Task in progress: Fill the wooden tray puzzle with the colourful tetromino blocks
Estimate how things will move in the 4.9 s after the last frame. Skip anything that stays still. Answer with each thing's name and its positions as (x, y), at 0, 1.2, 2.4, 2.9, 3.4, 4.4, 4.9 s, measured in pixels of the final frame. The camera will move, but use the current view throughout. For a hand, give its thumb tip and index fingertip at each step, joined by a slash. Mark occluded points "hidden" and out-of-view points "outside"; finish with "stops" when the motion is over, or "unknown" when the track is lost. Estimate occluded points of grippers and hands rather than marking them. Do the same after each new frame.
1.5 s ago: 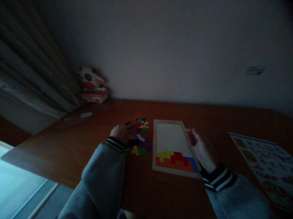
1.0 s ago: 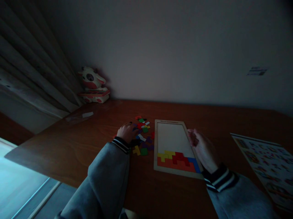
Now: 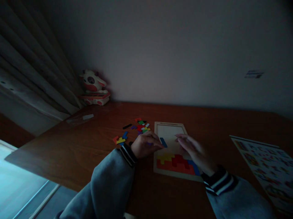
blue tetromino block: (163, 142) (185, 154) (185, 157) stops
orange tetromino block: (138, 120) (138, 120) (138, 120) hidden hidden hidden (172, 143)
left hand: (162, 148)/(162, 148) (166, 156)/(168, 155) (148, 132)/(149, 128) (138, 126)/(139, 124) (137, 129)/(137, 129) (136, 126)/(137, 119) (168, 145)/(169, 136)
right hand: (180, 140)/(176, 137) (182, 151)/(188, 154) (181, 146)/(183, 153) (181, 147)/(181, 152) (180, 147)/(181, 152) (181, 146)/(181, 151) (177, 149)/(174, 144)

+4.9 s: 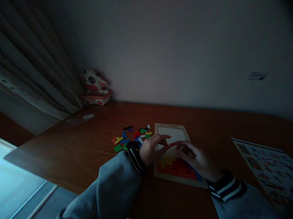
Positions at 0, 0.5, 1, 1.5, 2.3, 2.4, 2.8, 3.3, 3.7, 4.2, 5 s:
orange tetromino block: (172, 145) (183, 139) (181, 152) stops
blue tetromino block: (124, 134) (124, 134) (124, 134) (124, 134) (124, 134) (124, 134) hidden hidden hidden hidden (191, 134)
left hand: (169, 147)/(170, 138) (173, 158)/(176, 154) (173, 161)/(176, 161) (173, 162)/(176, 162) (171, 158)/(175, 157) (167, 152)/(171, 149) (133, 133)/(132, 132) (130, 134)/(128, 132) (129, 137)/(130, 133) (148, 135)/(150, 135) (168, 157)/(170, 154)
right hand: (178, 151)/(175, 146) (187, 142)/(186, 140) (182, 149)/(180, 149) (184, 147)/(185, 152) (185, 145)/(186, 152) (185, 145)/(186, 152) (185, 146)/(186, 152) (185, 146)/(185, 151) (184, 146)/(184, 150) (183, 146)/(182, 148) (195, 137)/(192, 136)

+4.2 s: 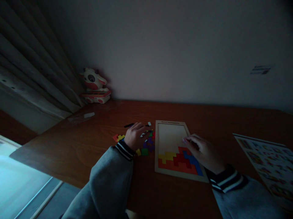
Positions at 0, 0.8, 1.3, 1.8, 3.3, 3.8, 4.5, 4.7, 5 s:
blue tetromino block: hidden (192, 130) (191, 140) (190, 148) (191, 151) stops
left hand: (149, 132)/(150, 131) (169, 153)/(171, 150) (168, 154)/(170, 151) (168, 155)/(169, 153) (140, 131)/(141, 132) (141, 130)/(138, 131) (140, 129)/(141, 127) stops
right hand: (184, 142)/(183, 144) (195, 133)/(193, 132) (193, 137)/(190, 137) (188, 143)/(188, 145) stops

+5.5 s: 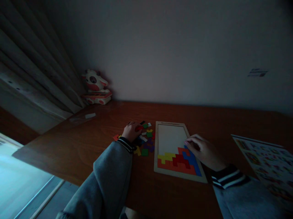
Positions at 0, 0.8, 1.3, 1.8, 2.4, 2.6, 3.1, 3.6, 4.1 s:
red tetromino block: (139, 128) (155, 135) (161, 145) (162, 141) (157, 131) (161, 134) (164, 141) (163, 140) (165, 142)
red tetromino block: hidden (152, 136) (165, 147) (165, 145) (165, 145) (165, 145) (165, 145) (162, 151) (162, 152)
left hand: (141, 130)/(141, 127) (154, 140)/(156, 134) (162, 151)/(165, 145) (161, 144)/(164, 141) (155, 130)/(154, 127) (160, 137)/(158, 129) (159, 135)/(158, 133) (161, 143)/(164, 142) (163, 150)/(164, 146)
right hand: (186, 142)/(186, 145) (185, 143)/(185, 144) (184, 144)/(183, 146) (174, 145)/(173, 147) (165, 138)/(163, 137) (165, 138)/(164, 136) (165, 146)/(163, 146) (165, 148)/(164, 149) (169, 145)/(168, 142)

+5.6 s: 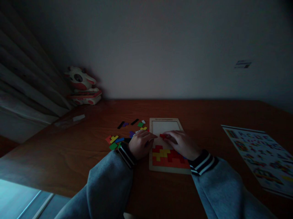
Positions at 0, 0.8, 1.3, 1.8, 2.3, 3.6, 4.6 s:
red tetromino block: (163, 136) (163, 134) (163, 142) (163, 145) (166, 146) stops
left hand: (153, 140)/(157, 139) (155, 142)/(159, 137) (155, 144)/(159, 140) (156, 148)/(162, 144) (157, 147)/(162, 145) (147, 136)/(148, 130) (149, 140)/(151, 133)
right hand: (166, 139)/(163, 136) (166, 137)/(163, 133) (164, 143)/(163, 143) (166, 143)/(163, 141) (167, 139)/(166, 139) (173, 135)/(170, 131) (171, 135)/(169, 133)

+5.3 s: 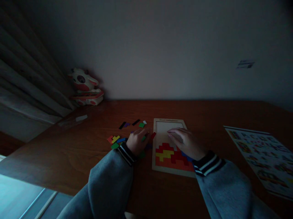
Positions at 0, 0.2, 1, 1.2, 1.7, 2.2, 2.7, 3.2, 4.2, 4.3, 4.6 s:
red tetromino block: (152, 136) (159, 138) (174, 129) (175, 129) (174, 130) (171, 137) (170, 140) (170, 141) (171, 142) (172, 143) (173, 146)
left hand: (150, 135)/(152, 130) (154, 137)/(156, 133) (161, 151)/(165, 148) (162, 152)/(165, 149) (162, 153)/(165, 150) (163, 154)/(165, 152) stops
right hand: (170, 135)/(167, 134) (165, 139)/(162, 136) (177, 127)/(179, 128) (173, 128)/(174, 128) (174, 132)/(170, 130) (170, 138)/(170, 137) (171, 141)/(166, 138) (171, 142)/(166, 139) (171, 141)/(167, 138) (171, 139)/(167, 138) (171, 137)/(167, 139)

